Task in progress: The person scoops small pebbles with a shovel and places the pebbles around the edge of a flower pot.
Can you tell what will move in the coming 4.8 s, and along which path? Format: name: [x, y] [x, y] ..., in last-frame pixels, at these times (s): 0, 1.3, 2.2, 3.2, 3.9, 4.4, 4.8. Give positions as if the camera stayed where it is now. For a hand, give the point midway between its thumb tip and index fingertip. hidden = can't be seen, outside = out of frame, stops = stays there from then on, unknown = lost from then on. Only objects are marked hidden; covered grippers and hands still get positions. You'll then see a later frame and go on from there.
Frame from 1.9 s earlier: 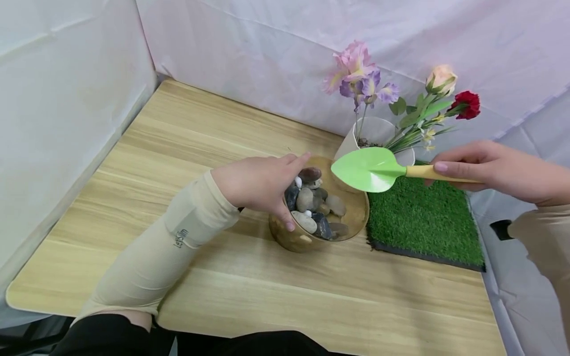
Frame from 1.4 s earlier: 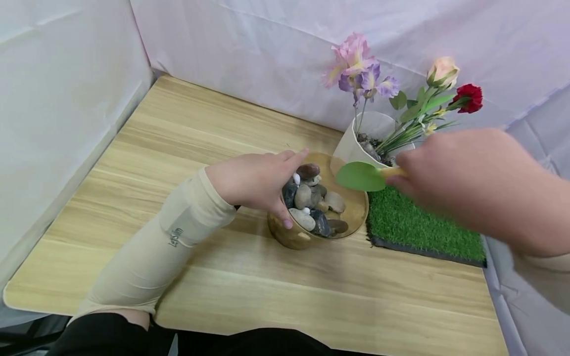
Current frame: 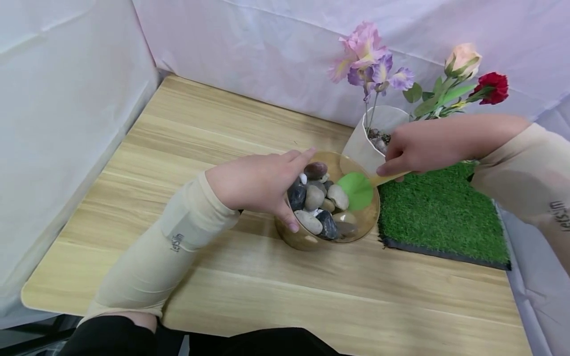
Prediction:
green shovel with yellow handle: [372, 183] [389, 202] [450, 148] [403, 162] [376, 202] [398, 192] [343, 192]
pale oval pebble: [338, 197] [338, 194] [413, 118] [382, 135] stops
round gray-brown pebble: [313, 197] [313, 197] [313, 197] [313, 197] [322, 223] [333, 222] [356, 205]
right hand: [394, 174] [418, 202] [480, 160] [435, 173] [403, 210] [434, 202] [375, 213]

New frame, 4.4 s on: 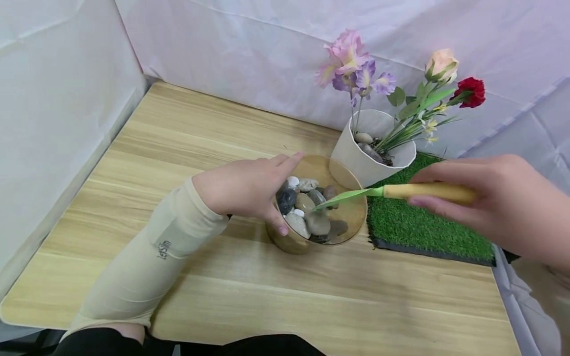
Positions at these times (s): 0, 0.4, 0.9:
green shovel with yellow handle: [381, 192] [329, 193] [324, 190]
round gray-brown pebble: [318, 222] [341, 205] [341, 205]
right hand: [415, 201] [360, 213] [330, 189]

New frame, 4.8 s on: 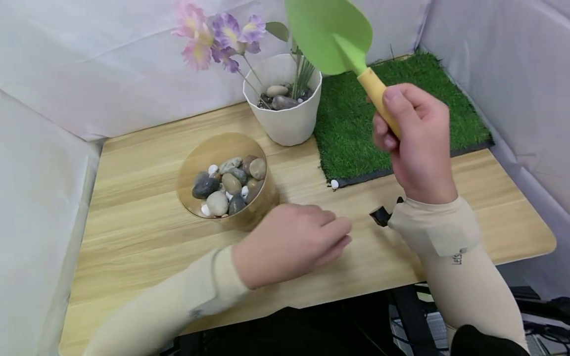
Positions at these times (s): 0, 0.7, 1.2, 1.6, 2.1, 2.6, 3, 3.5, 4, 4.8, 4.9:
green shovel with yellow handle: [362, 72] [434, 60] [423, 65] [409, 68] [383, 78] [374, 88] [367, 94] [361, 97] [338, 104] [178, 155] [178, 160]
small white pebble: [334, 184] hidden hidden hidden [230, 119] [248, 78] hidden hidden hidden hidden hidden
left hand: [339, 235] [344, 181] [336, 182] [338, 192] [235, 122] [255, 80] [278, 87] [269, 80] [180, 138] [88, 207] [87, 208]
right hand: [383, 98] [437, 95] [428, 97] [412, 96] [389, 103] [385, 113] [378, 117] [371, 119] [352, 125] [196, 151] [188, 156]

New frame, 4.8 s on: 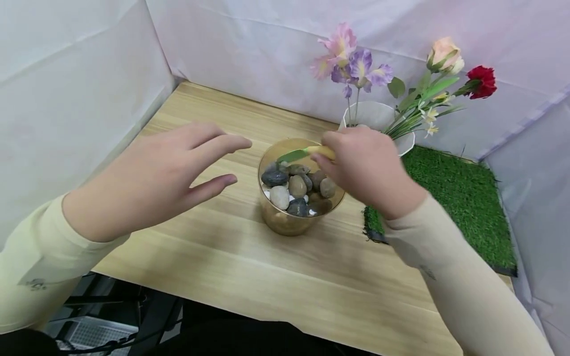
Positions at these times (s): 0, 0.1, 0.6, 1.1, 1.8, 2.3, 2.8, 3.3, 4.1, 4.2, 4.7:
green shovel with yellow handle: [307, 151] [301, 154] [290, 155] [304, 154] [285, 147] [284, 145] [276, 142] [273, 142] [267, 127] [267, 125] [290, 92]
reddish-brown pebble: hidden hidden hidden hidden hidden [289, 171] [302, 166] [307, 161] [304, 143] [304, 140] [329, 107]
small brown pebble: hidden hidden hidden hidden hidden hidden [295, 178] [294, 175] [301, 158] [301, 154] [326, 121]
small white pebble: hidden hidden hidden hidden [290, 165] [291, 165] [294, 166] [297, 163] [295, 148] [294, 145] [318, 113]
small white pebble: hidden hidden hidden hidden hidden hidden hidden [290, 167] [287, 149] [286, 146] [307, 109]
left hand: [236, 163] [235, 163] [285, 152] [302, 155] [292, 127] [284, 112] [262, 104] [254, 107] [242, 97] [240, 94] [266, 55]
right hand: [326, 156] [313, 155] [293, 145] [323, 152] [315, 152] stops

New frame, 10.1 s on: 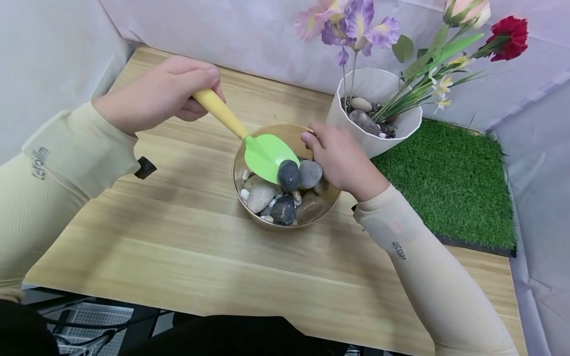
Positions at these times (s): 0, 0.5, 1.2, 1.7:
green shovel with yellow handle: [248, 138] [233, 120] [262, 66] [308, 31]
dark gray pebble: [289, 175] [282, 158] [318, 92] [362, 52]
left hand: [213, 92] [190, 73] [214, 17] outside
right hand: [306, 141] [305, 140] [311, 145] [319, 146]

